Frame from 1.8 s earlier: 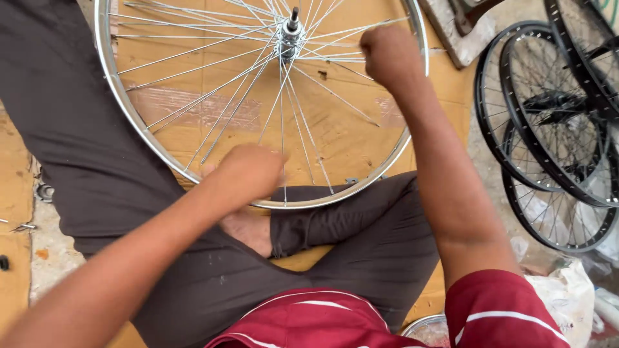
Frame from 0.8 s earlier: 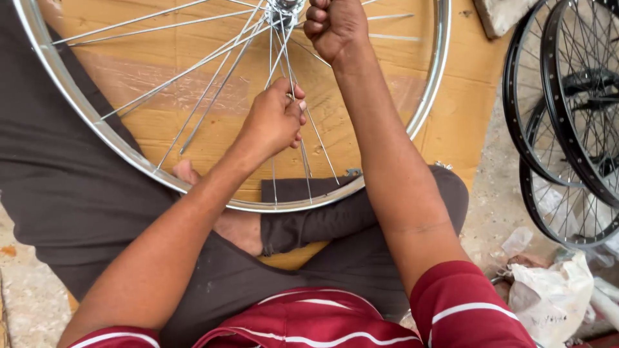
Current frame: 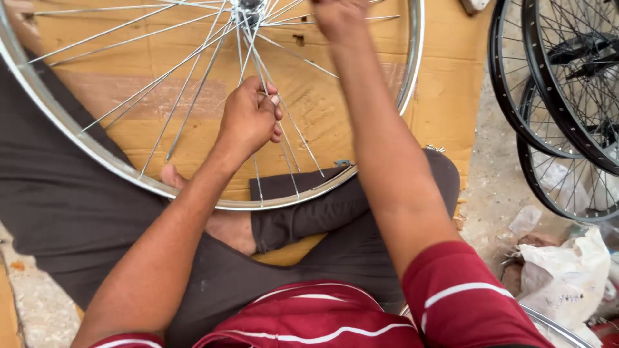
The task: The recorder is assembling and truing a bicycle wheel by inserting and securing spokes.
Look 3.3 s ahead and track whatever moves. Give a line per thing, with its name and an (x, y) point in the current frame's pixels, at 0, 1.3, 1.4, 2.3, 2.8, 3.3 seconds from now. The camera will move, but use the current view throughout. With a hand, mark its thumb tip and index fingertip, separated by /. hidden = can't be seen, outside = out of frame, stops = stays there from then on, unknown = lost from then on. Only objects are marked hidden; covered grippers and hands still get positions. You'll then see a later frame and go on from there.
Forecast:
silver spoked bicycle wheel: (249, 12) (275, 107) (271, 116) (274, 108) (273, 105) (264, 95)
left hand: (273, 99)/(274, 95) (333, 111)/(339, 115) (336, 115)/(344, 119) (371, 142)/(375, 151) (369, 142)/(372, 150) (376, 149)/(373, 152)

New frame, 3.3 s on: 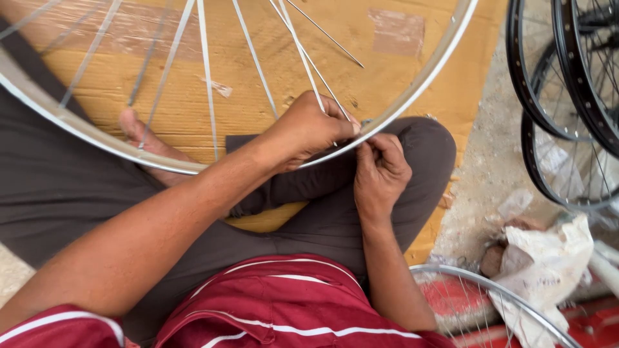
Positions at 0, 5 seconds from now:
silver spoked bicycle wheel: (222, 39) outside

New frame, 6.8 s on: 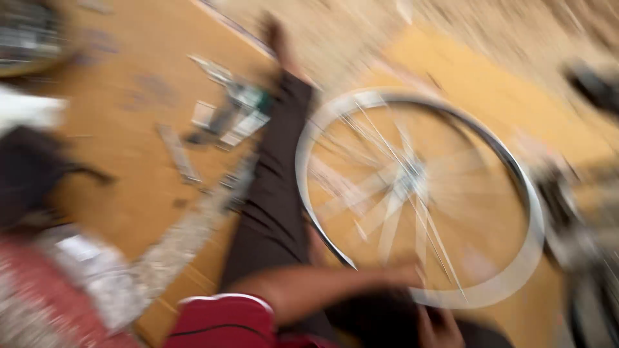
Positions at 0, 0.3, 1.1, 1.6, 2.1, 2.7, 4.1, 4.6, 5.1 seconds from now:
silver spoked bicycle wheel: (413, 180) (433, 168) (431, 151) (433, 151) (431, 151) (445, 151) (418, 169) (425, 185) (427, 174)
left hand: (422, 309)/(423, 302) (415, 285)/(409, 256) (376, 196)/(380, 186) (423, 192)/(423, 199) (421, 200)/(420, 203) (438, 236)/(438, 241) (405, 251)/(407, 250) (407, 269)/(407, 273) (429, 270)/(427, 273)

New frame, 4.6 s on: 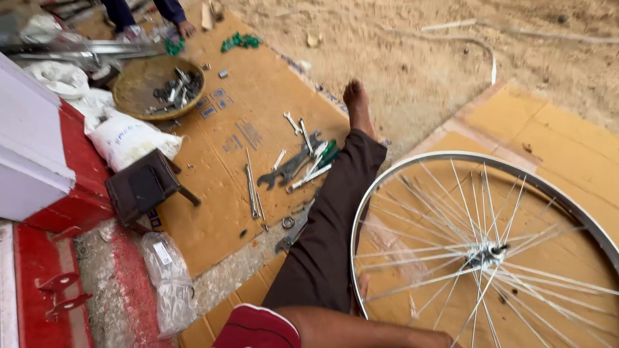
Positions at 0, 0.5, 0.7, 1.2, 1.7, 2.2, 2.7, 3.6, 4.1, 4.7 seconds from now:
silver spoked bicycle wheel: (484, 257) (481, 244) (477, 217) (434, 293) (457, 278) (461, 270) (463, 267) (478, 264) (510, 248) (512, 253)
left hand: outside outside (450, 341)/(464, 344) outside outside outside outside outside outside outside

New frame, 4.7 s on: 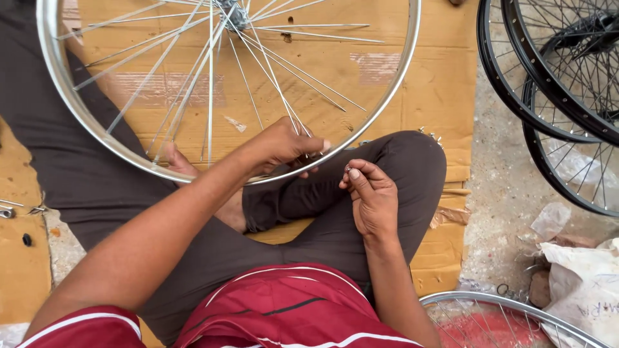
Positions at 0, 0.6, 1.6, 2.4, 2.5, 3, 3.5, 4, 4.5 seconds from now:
silver spoked bicycle wheel: (233, 14) (229, 96) (226, 92) (219, 95) (219, 95) (241, 115) (241, 105) (239, 101) (237, 100)
small metal spoke nipple: (347, 170) (327, 171) hidden hidden hidden (338, 175) (325, 154) stops
left hand: (329, 148)/(325, 157) (310, 151)/(310, 155) (312, 132)/(316, 130) (286, 111)/(306, 112) (285, 109)/(299, 110) (317, 143)/(321, 148) (319, 129)/(317, 135) stops
right hand: (354, 170)/(353, 162) (329, 176)/(329, 169) (294, 56)/(291, 63) (304, 135)/(305, 136) (309, 149)/(308, 147) (339, 178)/(334, 168) (328, 158)/(340, 150) (324, 160)/(332, 155) (326, 153)/(341, 142)

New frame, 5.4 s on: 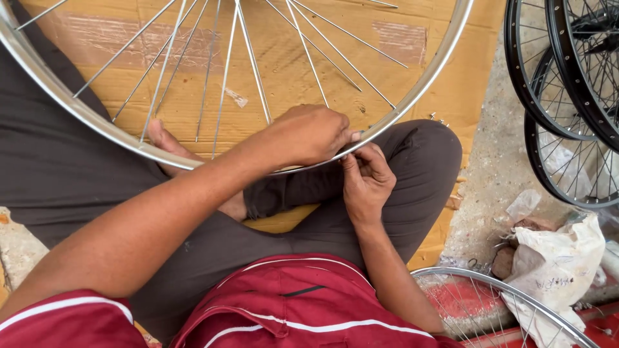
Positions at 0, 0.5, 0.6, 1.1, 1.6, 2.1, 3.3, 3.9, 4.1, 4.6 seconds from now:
silver spoked bicycle wheel: (232, 34) outside outside outside outside outside (216, 19) (257, 60) (257, 68) (257, 62)
left hand: (351, 135)/(329, 140) (338, 148)/(332, 142) (340, 145)/(318, 156) (316, 173)/(297, 176) (308, 89)/(304, 83) (233, 11)/(243, 27) (270, 21)/(276, 21) (372, 103)/(378, 103) (374, 101)/(380, 108) (382, 107)/(385, 119)
right hand: (346, 154)/(350, 148) (334, 159)/(335, 151) (335, 163)/(338, 157) (350, 191)/(340, 173) (279, 194)/(261, 171) (289, 18)/(295, 13) (285, 179)/(283, 163) (451, 126)/(448, 117) (440, 124)/(440, 116) (470, 134)/(475, 125)

